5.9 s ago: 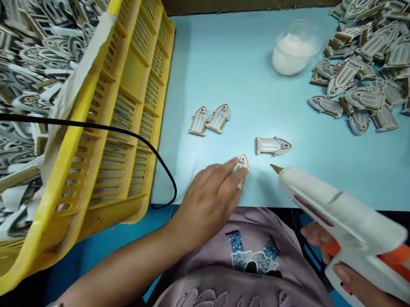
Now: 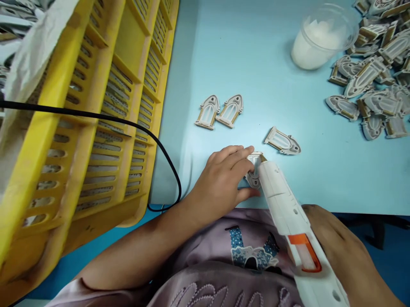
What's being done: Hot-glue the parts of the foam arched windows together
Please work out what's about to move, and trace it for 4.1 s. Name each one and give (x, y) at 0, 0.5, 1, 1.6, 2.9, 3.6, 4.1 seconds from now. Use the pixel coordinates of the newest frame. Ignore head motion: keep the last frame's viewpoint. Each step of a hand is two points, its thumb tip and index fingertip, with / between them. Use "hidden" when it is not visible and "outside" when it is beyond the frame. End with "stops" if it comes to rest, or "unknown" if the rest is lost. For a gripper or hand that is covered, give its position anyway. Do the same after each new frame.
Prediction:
white hot glue gun: hidden hidden outside (384, 164) outside stops
white and gold foam arched window: (254, 170) (253, 169) (284, 188) (299, 206) (346, 241) (341, 240) (318, 225)
left hand: (255, 190)/(252, 173) (255, 194)/(251, 174) (279, 219)/(302, 171) (288, 256)/(315, 160) (323, 306)/(351, 160) unknown

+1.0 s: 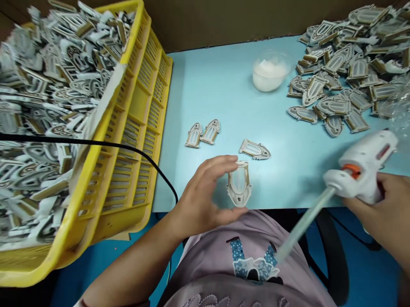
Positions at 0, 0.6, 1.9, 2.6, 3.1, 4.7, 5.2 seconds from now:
white hot glue gun: (362, 169) (320, 156) (312, 157) stops
white and gold foam arched window: (239, 183) (235, 191) (262, 208) (270, 210) (241, 200) (235, 205) (235, 207)
left hand: (244, 211)/(239, 168) (247, 238)/(223, 158) (265, 271)/(238, 155) (272, 266)/(284, 158) (234, 209)/(257, 185) (227, 202)/(252, 188) (221, 199)/(254, 196)
right hand: (337, 188)/(359, 193) (307, 174)/(328, 170) (309, 188)/(332, 162) (280, 211)/(264, 194) (254, 208)/(260, 191) (271, 207)/(263, 199) (277, 182)/(277, 196)

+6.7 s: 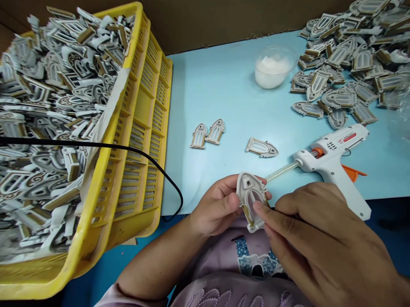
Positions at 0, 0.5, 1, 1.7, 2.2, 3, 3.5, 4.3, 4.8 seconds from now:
white and gold foam arched window: (253, 201) (253, 201) (289, 121) (277, 105) stops
white and gold foam arched window: (262, 148) (262, 148) (262, 148) (260, 158) (262, 196) (252, 189) (248, 186) (247, 179) (327, 90)
left hand: (236, 197)/(262, 183) (234, 193)/(260, 182) (256, 168)/(238, 133) (253, 169)/(245, 154) (251, 187)/(266, 207) (243, 191)/(256, 207) (238, 182)/(253, 198) (239, 182)/(249, 183) (233, 141)/(219, 112)

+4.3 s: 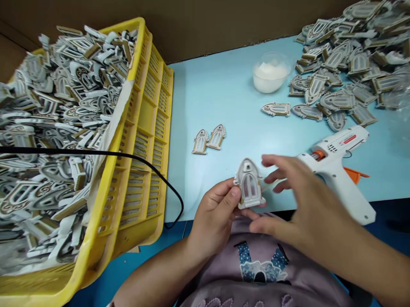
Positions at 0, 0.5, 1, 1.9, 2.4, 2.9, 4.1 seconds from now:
white hot glue gun: (336, 158) (336, 158) (336, 158) hidden hidden outside hidden
white and gold foam arched window: (249, 183) (324, 93) (336, 101) stops
white and gold foam arched window: (217, 136) (217, 136) (231, 145) (241, 178) (235, 178) hidden hidden
left hand: (241, 188)/(251, 188) (233, 146)/(219, 119) (237, 153)/(225, 129) (248, 200)/(249, 157) (255, 199)/(237, 154) (306, 195)/(311, 149) (386, 148)/(393, 153)
right hand: (250, 207)/(260, 162) (313, 90)/(322, 91) (318, 182)/(349, 154) unknown

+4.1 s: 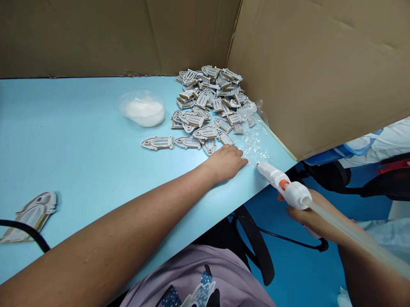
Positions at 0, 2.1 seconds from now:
left hand: (237, 164)/(244, 165) (123, 260)/(89, 222)

